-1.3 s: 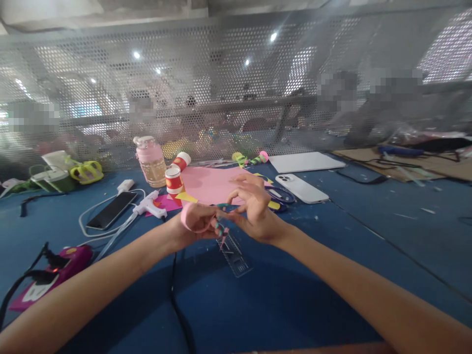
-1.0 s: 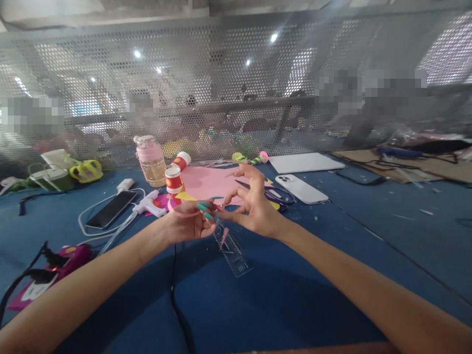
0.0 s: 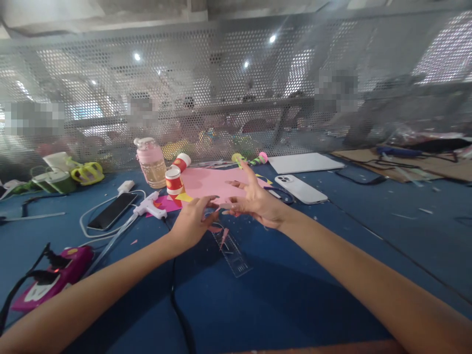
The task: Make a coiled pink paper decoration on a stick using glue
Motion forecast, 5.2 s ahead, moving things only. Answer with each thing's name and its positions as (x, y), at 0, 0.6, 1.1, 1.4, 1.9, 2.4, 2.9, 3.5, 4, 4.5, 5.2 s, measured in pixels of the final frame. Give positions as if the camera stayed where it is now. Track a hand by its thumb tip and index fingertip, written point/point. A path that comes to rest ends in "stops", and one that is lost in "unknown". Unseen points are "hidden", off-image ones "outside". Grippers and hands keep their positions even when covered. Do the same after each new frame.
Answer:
pink paper strip: (219, 207) (214, 210) (213, 221) (210, 222) (211, 226) (216, 218) (227, 217) (193, 209) (188, 205) (215, 200) (214, 215)
left hand: (216, 213)/(217, 200) (202, 211)/(209, 201) (206, 217)/(213, 215) (204, 217)/(212, 215) (206, 220)/(214, 213) (207, 222)/(214, 222) (234, 226)/(227, 236) (219, 208)/(216, 214) (206, 201)/(205, 203) (197, 192)/(211, 189) (209, 208)/(210, 211)
right hand: (228, 206)/(240, 159) (232, 198)/(237, 157) (223, 213)/(226, 162) (225, 210)/(226, 161) (223, 227)/(217, 170) (234, 193)/(231, 160) (247, 173)/(246, 158) (224, 219)/(230, 184) (223, 209)/(239, 155) (224, 207)/(249, 150) (234, 190)/(239, 157)

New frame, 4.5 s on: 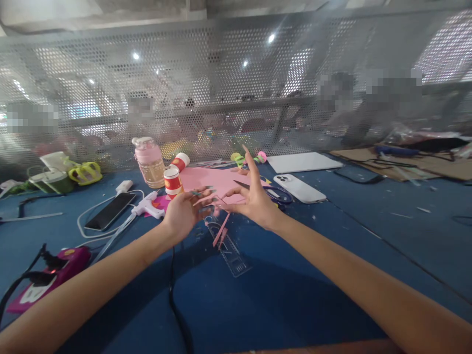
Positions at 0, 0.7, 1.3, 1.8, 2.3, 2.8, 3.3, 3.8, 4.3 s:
pink paper strip: (214, 200) (213, 215) (220, 226) (219, 228) (222, 216) (223, 217) (223, 220) (209, 220) (212, 214)
left hand: (196, 192)/(210, 188) (208, 208)/(209, 211) (213, 218)/(216, 214) (216, 219)/(218, 219) (217, 221)/(215, 231) (223, 226)/(219, 241) (223, 227)/(220, 241) (216, 213)/(213, 228) (206, 200)/(201, 215)
right hand: (223, 207)/(248, 149) (233, 189)/(238, 157) (213, 228)/(225, 166) (221, 209)/(231, 162) (234, 182)/(234, 164) (240, 182)/(244, 164) (244, 181)/(242, 172) (217, 222)/(225, 198) (218, 223)/(225, 193)

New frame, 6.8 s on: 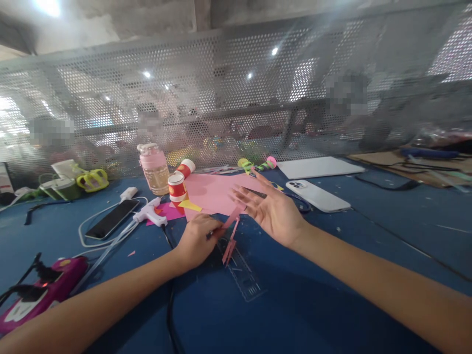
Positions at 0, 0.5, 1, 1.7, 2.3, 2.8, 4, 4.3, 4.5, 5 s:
pink paper strip: (232, 217) (233, 224) (232, 226) (228, 216) (226, 221) (229, 229) (232, 228) (233, 225) (232, 231) (227, 230)
left hand: (224, 226)/(225, 233) (239, 234)/(231, 245) (237, 232)/(229, 242) (212, 221)/(214, 207) (214, 221)/(220, 218) (225, 230)/(223, 227) (233, 238)/(227, 254) (238, 234)/(234, 254) (237, 232)/(230, 256) (222, 219)/(235, 242)
right hand: (255, 181)/(253, 169) (250, 197)/(255, 172) (231, 258)/(223, 206) (229, 234)/(240, 174) (230, 228)/(240, 175) (229, 237)/(240, 175) (242, 201)/(250, 170) (236, 228)/(242, 187) (228, 263)/(224, 209) (225, 241)/(233, 188)

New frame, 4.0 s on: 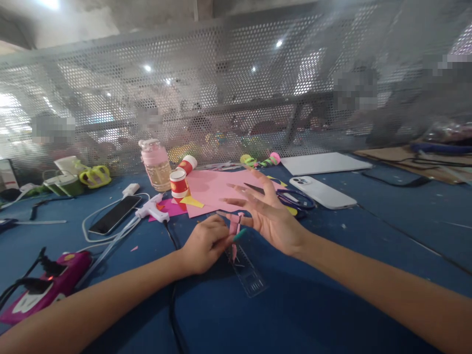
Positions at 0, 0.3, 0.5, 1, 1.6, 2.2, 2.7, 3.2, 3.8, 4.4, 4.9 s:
pink paper strip: (235, 224) (235, 220) (234, 227) (229, 225) (236, 217) (234, 227) (233, 230) (232, 231) (233, 235) stops
left hand: (235, 234)/(229, 250) (240, 230)/(237, 250) (239, 228)/(232, 252) (225, 215)/(237, 238) (220, 220)/(244, 251) (238, 240)/(232, 215) (236, 233)/(234, 219) (239, 236)/(235, 223) (235, 237)/(233, 232) (230, 236)/(232, 236) (228, 237)/(236, 232)
right hand: (245, 196)/(253, 165) (239, 224)/(245, 183) (230, 259)/(227, 205) (227, 236)/(236, 183) (230, 218)/(234, 185) (231, 225)/(242, 177) (238, 218)/(237, 183) (263, 191)/(243, 185) (259, 197)/(238, 195) (257, 196)/(236, 196) (252, 198)/(232, 199)

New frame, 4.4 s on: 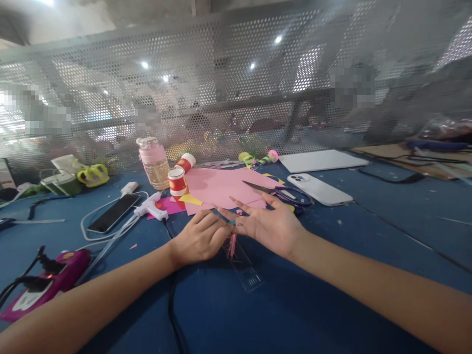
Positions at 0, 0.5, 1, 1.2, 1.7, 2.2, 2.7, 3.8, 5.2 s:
left hand: (228, 232)/(230, 232) (226, 234)/(233, 229) (227, 227)/(230, 231) (227, 227)/(231, 231) (225, 223)/(226, 226) (226, 225)/(230, 233) (227, 222)/(225, 238) (233, 227)/(226, 243) (233, 230)/(221, 245)
right hand: (254, 193)/(234, 194) (250, 195)/(230, 196) (250, 196)/(230, 195) (250, 198)/(229, 197) (253, 195)/(235, 189) (258, 197)/(237, 190) (261, 188)/(271, 224) (242, 298)/(261, 288) (236, 303)/(245, 284)

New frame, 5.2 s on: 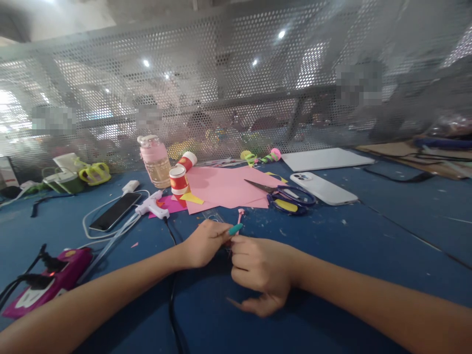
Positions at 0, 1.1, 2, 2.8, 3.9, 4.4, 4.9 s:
pink paper strip: hidden hidden hidden hidden (227, 229) (229, 223) (228, 216)
left hand: (234, 230)/(222, 244) (235, 230)/(225, 245) (237, 227)/(228, 244) (239, 225)/(231, 239) (231, 214)/(231, 232) (235, 219)/(230, 225) (230, 210)/(225, 216)
right hand: (238, 303)/(246, 283) (236, 300)/(240, 279) (235, 290)/(242, 281) (233, 283)/(245, 280) (236, 278)/(250, 282) (233, 275)/(246, 278) (235, 264)/(242, 271)

